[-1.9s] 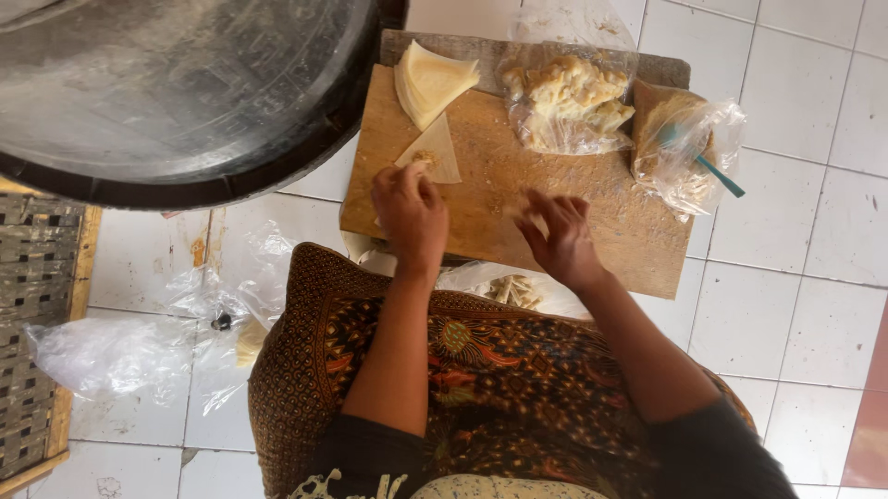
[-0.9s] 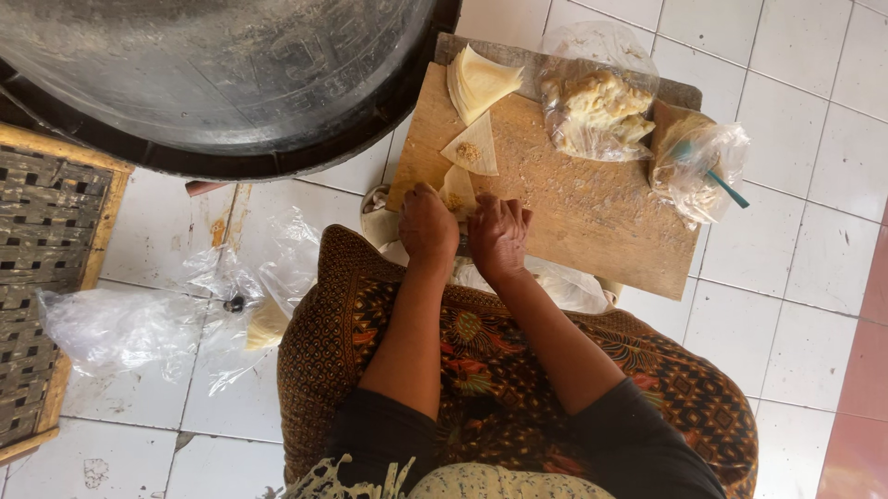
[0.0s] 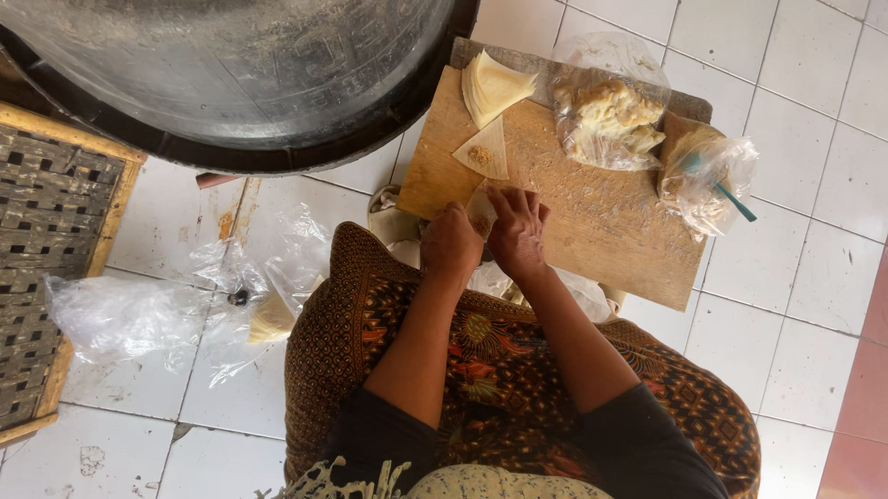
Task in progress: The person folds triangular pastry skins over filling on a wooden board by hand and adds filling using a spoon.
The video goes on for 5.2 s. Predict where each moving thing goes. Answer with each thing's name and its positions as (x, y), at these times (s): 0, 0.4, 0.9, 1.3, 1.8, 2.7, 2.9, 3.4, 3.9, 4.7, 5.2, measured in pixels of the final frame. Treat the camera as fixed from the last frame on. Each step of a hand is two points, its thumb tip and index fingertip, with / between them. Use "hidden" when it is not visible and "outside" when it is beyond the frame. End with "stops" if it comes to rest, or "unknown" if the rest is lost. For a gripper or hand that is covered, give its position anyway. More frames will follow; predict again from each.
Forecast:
left hand: (467, 226)/(458, 216) (463, 226)/(456, 215) (468, 223)/(464, 211) (468, 210)/(466, 200) (468, 220)/(462, 196) (477, 223)/(484, 220) (478, 227)/(480, 222) (472, 222)/(477, 215) (469, 228)/(471, 227) (480, 218)/(477, 217) (482, 222)/(481, 215)
right hand: (503, 221)/(487, 190) (500, 222)/(490, 178) (499, 228)/(490, 210) (494, 245)/(504, 238) (495, 240)/(501, 228) (493, 238)/(491, 228) (498, 229)/(500, 227) (495, 228)/(490, 219) (493, 232)/(494, 234) (493, 232)/(495, 216) (495, 225)/(499, 224)

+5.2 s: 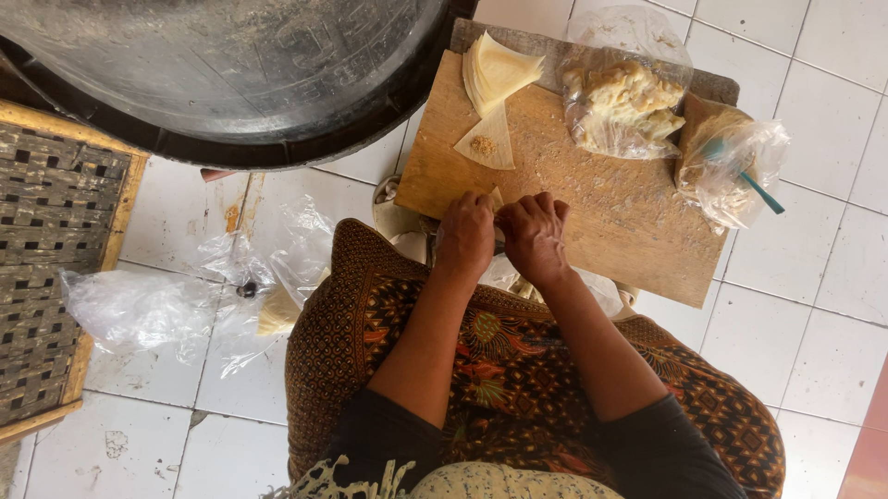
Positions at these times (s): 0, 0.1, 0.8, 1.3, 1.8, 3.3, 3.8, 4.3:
triangular pastry skin with filling: (486, 141) (486, 141) (486, 141) (486, 141) (482, 147) (527, 193) stops
left hand: (486, 215)/(485, 208) (484, 214)/(484, 209) (487, 219)/(475, 200) (481, 209)/(475, 185) (462, 171)/(458, 166) (513, 203)/(515, 186) (509, 205)/(521, 189) (517, 213)/(512, 209)
right hand: (500, 218)/(503, 217) (503, 217)/(505, 218) (494, 239)/(504, 199) (511, 210)/(508, 175) (537, 261)/(540, 258) (541, 210)/(541, 194) (530, 221)/(528, 212) (532, 209)/(535, 208)

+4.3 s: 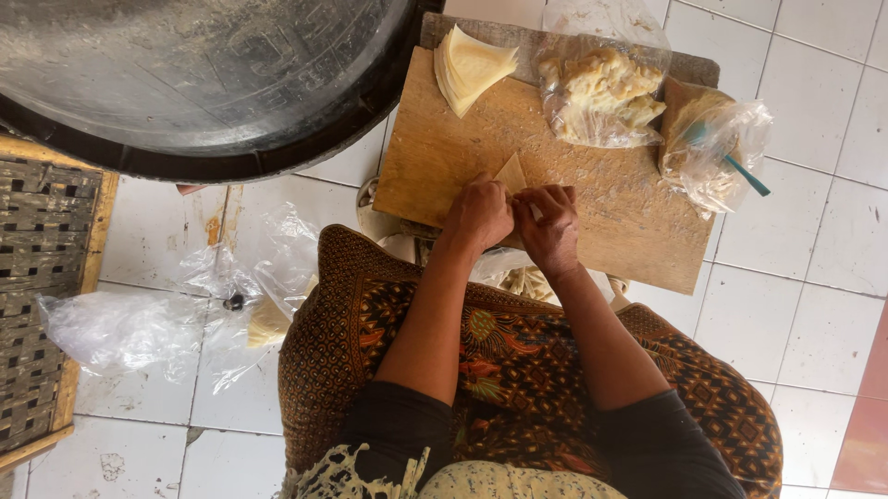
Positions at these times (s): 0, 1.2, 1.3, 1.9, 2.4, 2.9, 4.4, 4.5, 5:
right hand: (516, 201)/(519, 200) (603, 156)/(581, 120) (604, 163)/(573, 120) (541, 200)/(512, 171) (552, 186)/(516, 163) (591, 156)/(586, 129) (520, 212)/(518, 201) (519, 200)/(516, 194) (529, 176)/(519, 170)

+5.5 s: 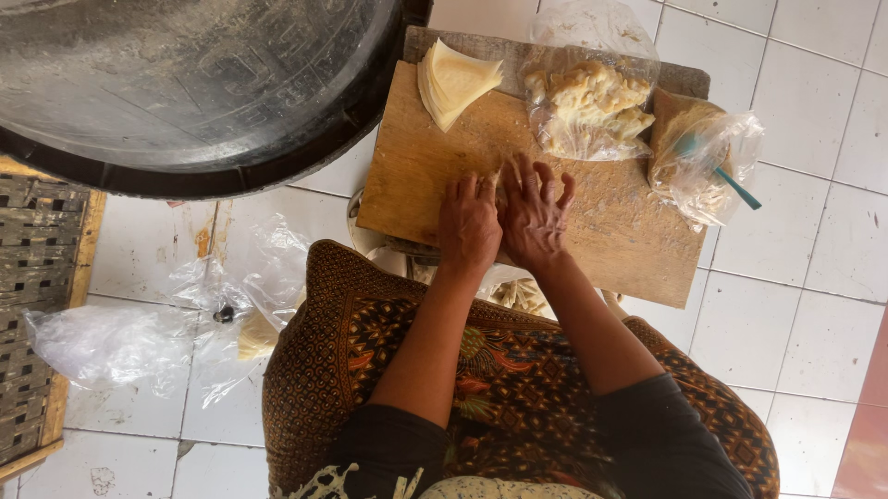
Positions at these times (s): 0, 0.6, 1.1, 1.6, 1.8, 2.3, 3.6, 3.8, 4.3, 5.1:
small bunch of pastry skins: hidden hidden hidden hidden hidden hidden (504, 122) (477, 179) (471, 207) (482, 212)
folded bunch of pastry skins: hidden hidden hidden hidden hidden hidden (476, 117) (454, 150) stops
thin triangular pastry skin: hidden hidden hidden hidden hidden hidden hidden hidden (494, 183) (532, 192)
left hand: (488, 205)/(484, 174) (478, 198)/(477, 180) (491, 298)/(486, 304) (467, 309)/(468, 311) (473, 301)/(467, 306) (478, 212)/(473, 214) (464, 159)/(465, 166) (467, 160)/(475, 172) (456, 161)/(473, 161) (470, 183)/(480, 198)
right hand: (501, 202)/(511, 160) (507, 189)/(521, 178) (563, 248)/(567, 235) (549, 225)/(551, 213) (554, 230)/(559, 216) (554, 259)/(555, 248) (524, 116)/(522, 110) (475, 212)/(473, 188) (522, 170)/(515, 173) (501, 223)/(501, 214)

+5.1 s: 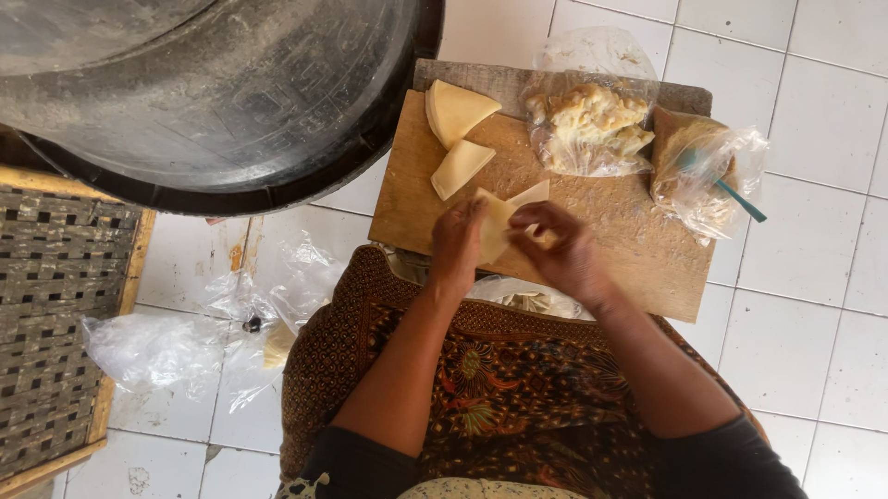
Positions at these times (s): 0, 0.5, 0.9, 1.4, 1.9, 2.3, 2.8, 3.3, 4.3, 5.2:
small bunch of pastry skins: (491, 227) (508, 238) (501, 230) (479, 220) (488, 226) (513, 243) (518, 248) (509, 235) (547, 254) (537, 253)
thin triangular pastry skin: hidden (521, 217) (534, 234) (534, 220) (560, 223) (575, 217) stops
thin triangular pastry skin: hidden hidden hidden hidden hidden hidden (551, 243) (610, 231) (623, 234) (623, 234)
thin triangular pastry skin: hidden hidden hidden hidden hidden hidden hidden hidden (595, 253) (655, 281)
left hand: (479, 200)/(491, 214) (504, 222)/(508, 213) (490, 215)/(495, 215) (471, 204)/(476, 200) (485, 210)/(487, 216) (515, 223)/(526, 230) (520, 233)/(521, 222) (510, 224)/(511, 218) (546, 241)/(547, 239) (539, 237)/(537, 237)
right hand: (509, 238)/(509, 228) (534, 220)/(531, 222) (538, 223)/(547, 207) (544, 221)/(552, 209) (570, 250)/(567, 217) (518, 251)/(527, 240) (562, 236)/(554, 230) (628, 252)/(615, 248) (604, 239)/(594, 236) (683, 286)/(678, 296)

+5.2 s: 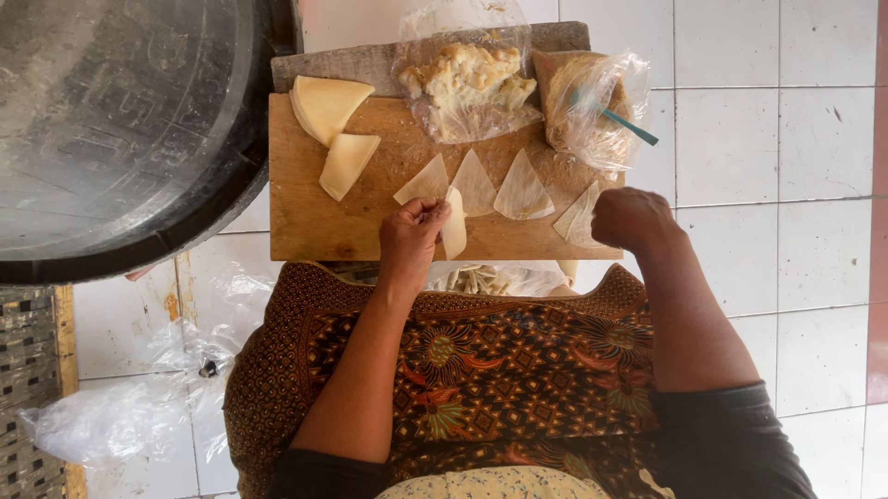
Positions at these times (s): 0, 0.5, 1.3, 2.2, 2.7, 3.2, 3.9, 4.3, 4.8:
small bunch of pastry skins: (452, 223) (443, 230) (352, 208) hidden hidden hidden hidden hidden hidden
folded bunch of pastry skins: (348, 164) (348, 164) (348, 164) (348, 164) (348, 164) (348, 164) (331, 188) (345, 182) (349, 187)
thin triangular pastry skin: hidden hidden hidden (450, 236) (399, 165) (386, 112) (377, 135) stops
left hand: (448, 207)/(449, 206) (441, 210)/(445, 213) (331, 201)/(341, 205) (423, 218)/(430, 226) (385, 204)/(392, 200) (330, 189)/(333, 188) (309, 169)/(330, 163) (322, 173)/(320, 158) (299, 171)/(325, 159)
right hand: (610, 219)/(610, 230) (446, 232)/(452, 221) (416, 210)/(402, 208) (459, 217)/(455, 200) (416, 138)/(407, 129) (374, 146)/(382, 131) (350, 222)/(336, 225) (374, 164)/(377, 153) (378, 172)/(368, 155)

